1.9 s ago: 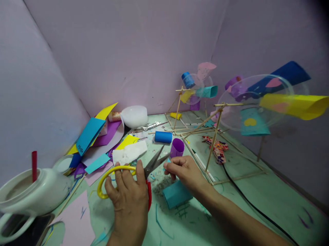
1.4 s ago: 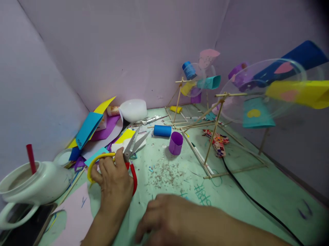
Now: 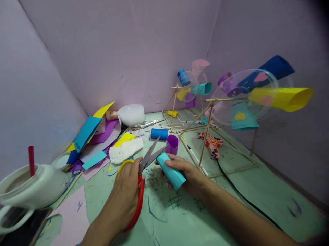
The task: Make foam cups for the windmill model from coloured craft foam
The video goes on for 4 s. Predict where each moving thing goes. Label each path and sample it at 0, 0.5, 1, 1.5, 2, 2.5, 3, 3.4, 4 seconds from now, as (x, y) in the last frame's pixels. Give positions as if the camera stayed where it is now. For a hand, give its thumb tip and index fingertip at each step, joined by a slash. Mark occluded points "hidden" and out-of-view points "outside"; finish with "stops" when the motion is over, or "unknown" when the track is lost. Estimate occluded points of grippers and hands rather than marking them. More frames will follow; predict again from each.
scissors with red and yellow handles: (141, 168) (144, 172) (144, 173) (143, 174) (142, 174) (138, 174) (141, 171) (144, 173) (144, 174)
teal foam cup: (171, 171) (173, 173) (174, 174) (174, 173) (173, 172) (173, 168) (173, 175) (175, 178) (174, 179)
left hand: (138, 180)/(143, 158) (139, 183)/(147, 162) (137, 182)/(144, 162) (134, 181)/(142, 162) (133, 183)/(141, 165) (139, 178)/(145, 167) (139, 178)/(144, 161) stops
right hand: (164, 163)/(159, 159) (164, 165)/(158, 153) (165, 165)/(158, 155) (165, 166)/(158, 152) (163, 168)/(159, 152) (164, 165)/(163, 147) (169, 165)/(161, 155) (166, 169)/(159, 156) (164, 171)/(158, 158)

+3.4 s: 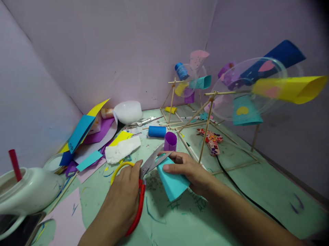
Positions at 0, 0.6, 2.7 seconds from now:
left hand: (136, 182)/(143, 162) (133, 182)/(140, 163) (135, 184)/(144, 169)
right hand: (163, 170)/(157, 155) (161, 172)/(155, 158) (164, 163)/(156, 156)

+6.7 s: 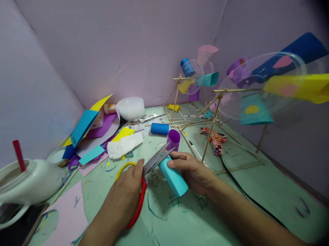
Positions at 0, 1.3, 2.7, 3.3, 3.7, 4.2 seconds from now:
scissors with red and yellow handles: (144, 172) (138, 169) (143, 174) (135, 170) (141, 171) hidden
right hand: (168, 166)/(161, 159) (164, 164)/(161, 154) (163, 173)/(159, 165) (167, 164)/(161, 156) (169, 161)/(166, 161) (168, 157)/(158, 153)

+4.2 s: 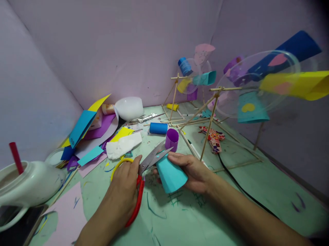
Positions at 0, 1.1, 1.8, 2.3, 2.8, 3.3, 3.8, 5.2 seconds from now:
scissors with red and yellow handles: hidden (140, 171) (139, 173) (119, 165) (125, 168) (126, 169) (129, 171) (130, 171)
teal foam cup: (171, 174) (171, 175) (171, 173) (171, 169) (170, 172) (162, 168) (160, 176) (168, 157)
right hand: (166, 157)/(157, 153) (164, 157)/(161, 158) (164, 156)/(159, 155) (166, 151)/(156, 159) (165, 156)/(157, 154) (155, 179)/(152, 157) (157, 185)/(150, 169) (159, 167)/(162, 158)

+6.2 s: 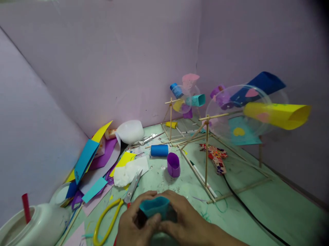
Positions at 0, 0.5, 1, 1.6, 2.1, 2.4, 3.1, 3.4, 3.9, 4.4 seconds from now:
teal foam cup: (155, 208) (114, 178) (153, 169) (160, 168) (156, 166) (156, 166) (154, 167) (153, 166) (152, 164) (160, 174)
purple foam cup: (173, 165) (173, 165) (173, 165) (175, 164) (178, 162) (180, 161) (181, 160) (176, 163) (176, 167) (179, 173)
left hand: (163, 211)/(157, 200) (120, 178)/(109, 184) (159, 168)/(152, 166) (164, 179)/(161, 172) (164, 175)/(159, 174) (164, 176)/(159, 174) (162, 176)/(158, 174) (161, 175)/(155, 169) (159, 173)/(152, 167) (164, 185)/(159, 176)

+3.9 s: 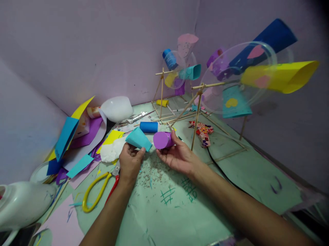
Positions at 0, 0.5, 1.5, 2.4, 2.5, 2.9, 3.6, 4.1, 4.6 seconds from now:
teal foam cup: (139, 140) (148, 149) (151, 153) (139, 146) (137, 146) (118, 145) (141, 165) (151, 170) (152, 170)
purple foam cup: (163, 141) (166, 147) (164, 150) (161, 149) stops
blue foam cup: (149, 127) (149, 127) (149, 127) (149, 127) (146, 129) (145, 119) (177, 164) (165, 166) (165, 166)
left hand: (146, 147)/(139, 143) (151, 158)/(146, 151) (154, 163)/(152, 159) (146, 156)/(144, 153) (145, 156)/(143, 153) (126, 154)/(123, 153) (144, 183)/(143, 173) (154, 183)/(153, 176) (154, 181)/(154, 175)
right hand: (170, 129)/(163, 136) (161, 159)/(162, 141) (160, 167)/(160, 145) (143, 134)/(141, 124) (139, 127)/(139, 122) (144, 134)/(137, 111) (181, 178)/(168, 161) (168, 183)/(164, 151) (168, 185)/(164, 159)

